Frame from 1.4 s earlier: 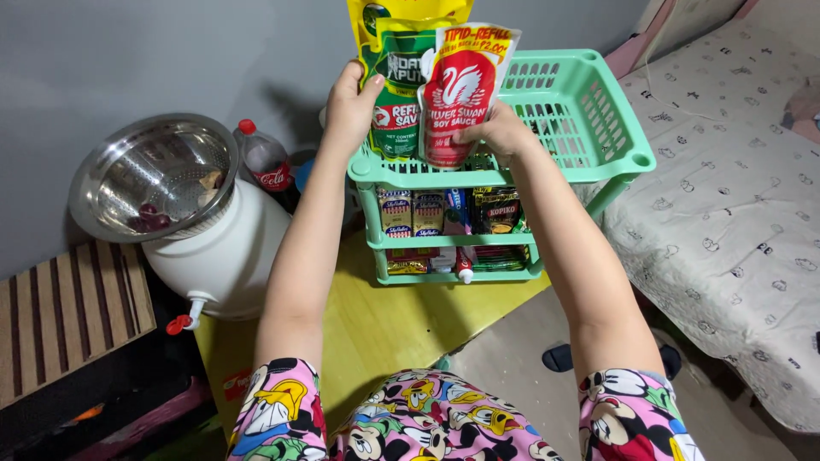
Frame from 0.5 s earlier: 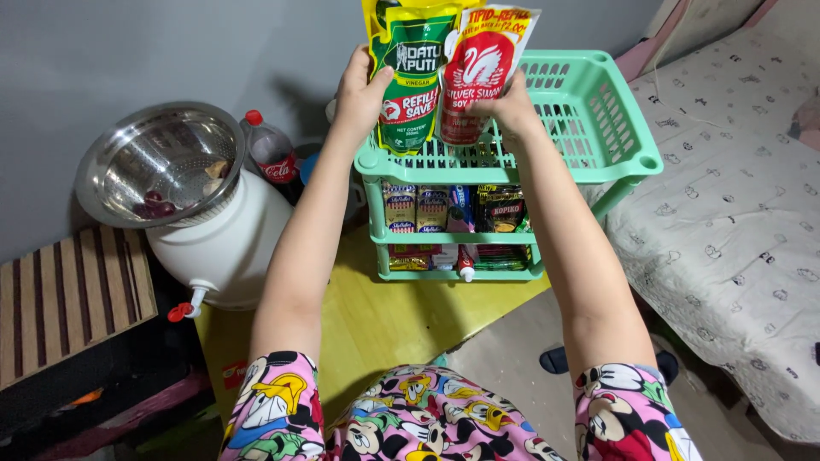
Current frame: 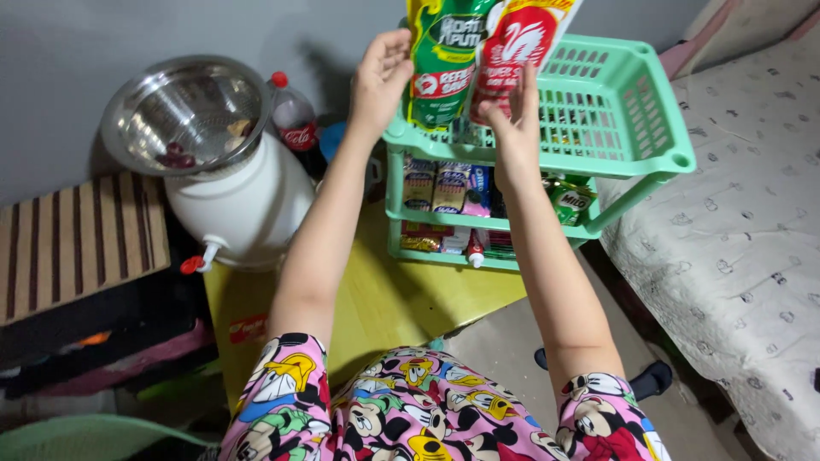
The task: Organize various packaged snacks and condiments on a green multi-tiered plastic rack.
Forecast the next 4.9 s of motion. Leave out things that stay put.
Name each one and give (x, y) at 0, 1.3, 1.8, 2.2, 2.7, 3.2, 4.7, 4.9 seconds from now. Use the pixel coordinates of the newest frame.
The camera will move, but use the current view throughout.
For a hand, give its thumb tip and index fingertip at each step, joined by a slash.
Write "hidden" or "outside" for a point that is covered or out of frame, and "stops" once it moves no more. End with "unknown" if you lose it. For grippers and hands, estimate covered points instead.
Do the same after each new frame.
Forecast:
red Silver Swan soy sauce pouch: (515, 54) (524, 73) stops
green Datu Puti vinegar pouch: (447, 61) (390, 117) stops
red Pancake Plus box: (249, 330) (249, 330) (263, 355) (266, 353) (278, 350) (259, 335) (491, 133) (509, 104)
yellow Magic Sarap pouch: hidden (262, 348) (275, 343) (281, 321) (287, 322) (313, 300) (647, 161) (658, 124)
left hand: (411, 63)/(407, 36) (226, 353)/(218, 325) (250, 376)/(242, 350) (254, 374)/(238, 342) (273, 367)/(260, 344) (240, 340)/(234, 320) (470, 126)/(431, 68) (485, 101)/(448, 43)
right hand: (486, 108)/(532, 58) (278, 339)/(243, 318) (283, 347)/(272, 337) (290, 352)/(290, 330) (310, 326)/(307, 316) (339, 276)/(338, 271) (713, 140)/(703, 127) (730, 116)/(722, 98)

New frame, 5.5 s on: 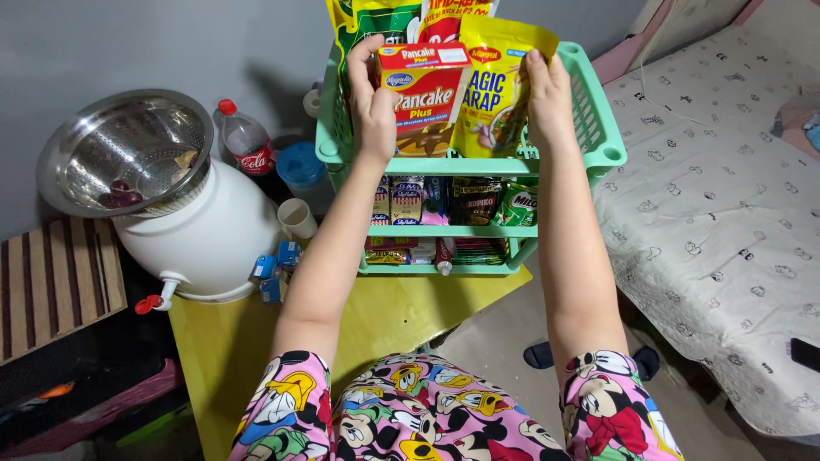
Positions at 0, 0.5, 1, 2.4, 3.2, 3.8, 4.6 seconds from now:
red Pancake Plus box: (422, 102) (419, 104) (413, 108) (398, 126) stops
yellow Magic Sarap pouch: (497, 87) (493, 87) (486, 88) (492, 132) stops
purple Dutch Mill carton: (290, 255) (290, 255) (290, 255) (290, 255) (287, 284) (301, 312) (385, 305)
blueberry Dutch Mill carton: (265, 268) (265, 268) (265, 268) (254, 279) (275, 283) (294, 298) (357, 285)
strawberry Dutch Mill carton: (272, 289) (272, 289) (272, 289) hidden hidden (284, 311) (338, 314)
left hand: (388, 92)/(378, 41) (381, 93)/(377, 52) (372, 96)/(364, 53) (270, 298)/(245, 279) (272, 299)/(253, 284) (286, 314)/(274, 296) (343, 297)/(337, 272)
right hand: (535, 51)/(524, 50) (512, 68)/(527, 41) (475, 119)/(530, 70) (277, 304)/(268, 274) (279, 300)/(278, 268) (299, 328)/(299, 285) (379, 310)/(392, 286)

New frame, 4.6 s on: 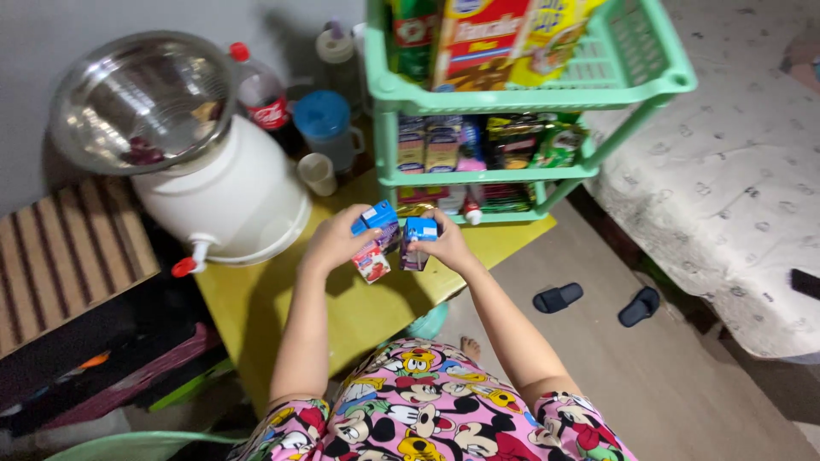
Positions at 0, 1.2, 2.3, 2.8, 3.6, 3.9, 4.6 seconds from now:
purple Dutch Mill carton: (418, 242) (616, 144) (642, 3) outside stops
blueberry Dutch Mill carton: (384, 227) (577, 100) (585, 29) (613, 3) (626, 4) (606, 17) (601, 0)
strawberry Dutch Mill carton: (369, 254) (552, 134) (561, 58) (586, 39) (609, 41) (607, 50) (621, 55)
left hand: (377, 233)/(368, 210) (554, 85)/(548, 64) (573, 15)/outside outside (610, 47)/outside (606, 68)/(630, 1) (629, 55)/(632, 16)
right hand: (410, 249)/(421, 225) (618, 102)/(607, 100) outside outside (591, 27)/outside (589, 28)/outside outside

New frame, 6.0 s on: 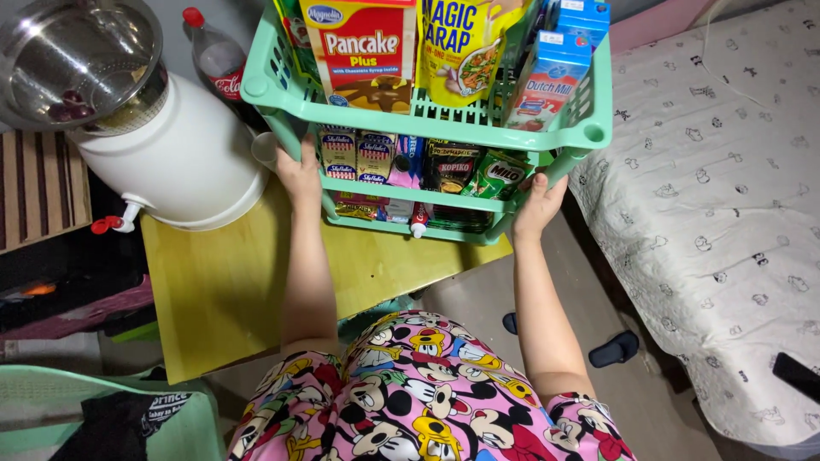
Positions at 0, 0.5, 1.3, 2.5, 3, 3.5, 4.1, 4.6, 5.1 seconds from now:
green tiered plastic rack: (425, 131) (426, 128) (432, 119) (431, 110) (427, 112) (430, 123) (430, 123) (437, 113) (440, 107)
left hand: (310, 136)/(300, 129) (308, 121)/(304, 117) (317, 111)/(308, 105) (323, 117)/(311, 109) (306, 126)/(290, 113) (341, 59)/(268, 26) (370, 28)/outside (377, 7)/outside (371, 18)/(357, 16)
right hand: (542, 174)/(544, 164) (541, 173)/(548, 160) (554, 152)/(558, 141) (545, 152)/(547, 145) (541, 157)/(546, 143) (571, 116)/(595, 97) (534, 104)/(571, 33) (551, 83)/(585, 24) (574, 97)/(627, 38)

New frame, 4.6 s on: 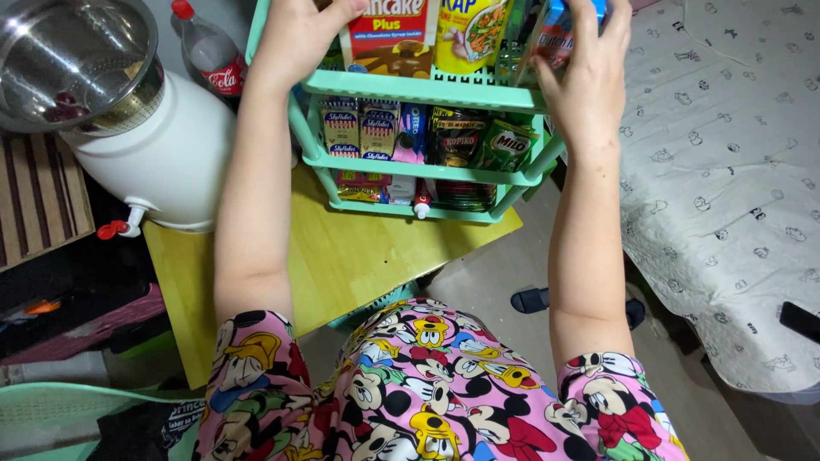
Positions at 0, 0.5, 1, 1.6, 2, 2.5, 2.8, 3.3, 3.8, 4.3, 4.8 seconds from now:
green Milo sachet: (507, 145) (507, 145) (507, 145) (507, 145) (507, 145) (502, 146) (505, 148) (481, 146) (484, 185) (518, 210) (530, 213)
green Milo sachet: hidden hidden hidden hidden hidden hidden hidden hidden (494, 167) (519, 176) (533, 182)
black Kopiko sachet: (457, 140) (457, 140) (457, 140) (452, 139) (447, 137) (446, 137) (446, 137) (446, 137) (446, 137) (446, 137) (435, 136)
left hand: (360, 1)/outside (356, 13)/(341, 13) (390, 129)/(393, 124) (435, 137)/(421, 111) (429, 137)/(421, 134) (479, 146)/(460, 119) (479, 145)/(462, 131) (456, 143)/(454, 136) (457, 179)/(459, 171) (475, 158)/(471, 160) (473, 156)/(469, 154)
right hand: (541, 66)/(572, 3) (566, 78)/(615, 14) (604, 100)/(595, 86) (548, 159)/(551, 150) (524, 150)/(533, 135) (520, 151)/(525, 140) (521, 151)/(527, 139) (526, 168)/(528, 155) (508, 192)/(483, 184) (511, 219)/(510, 202) (521, 223)/(523, 205)

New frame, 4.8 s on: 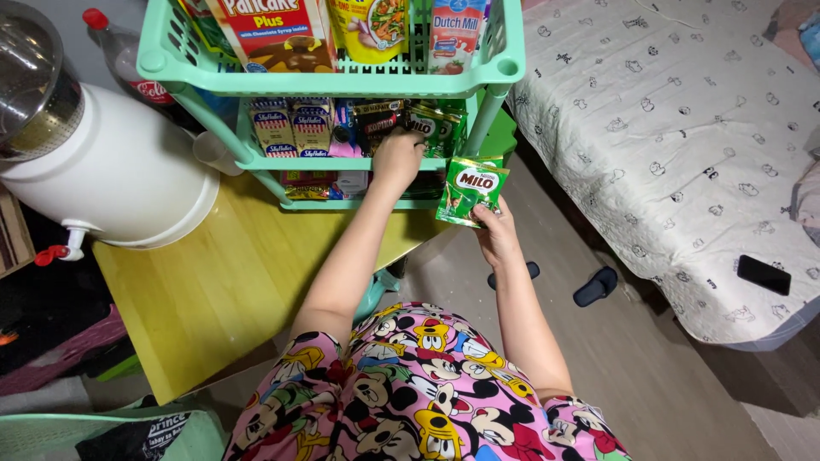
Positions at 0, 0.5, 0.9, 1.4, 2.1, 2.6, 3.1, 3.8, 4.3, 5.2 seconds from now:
green Milo sachet: (473, 192) (456, 188) (443, 180) (471, 181) (468, 185) (417, 155) (435, 144) (422, 140) stops
green Milo sachet: (484, 164) (469, 159) (431, 176) (424, 130) (446, 143) (454, 142) hidden hidden hidden hidden
left hand: (424, 143)/(421, 142) (430, 144)/(428, 144) (424, 198)/(419, 194) (404, 139)/(399, 132) (420, 158)/(415, 138) (417, 171)/(414, 158) (426, 158)/(414, 144) (359, 156)/(351, 156) (358, 185)/(340, 155) (367, 222)/(339, 183)
right hand: (477, 206)/(478, 188) (463, 204)/(466, 183) (448, 199)/(454, 182) (481, 194)/(478, 187) (472, 201)/(473, 190) (445, 190)/(461, 163) (420, 201)/(427, 159) (417, 198)/(416, 155) (418, 203)/(424, 159) (414, 238)/(437, 198)

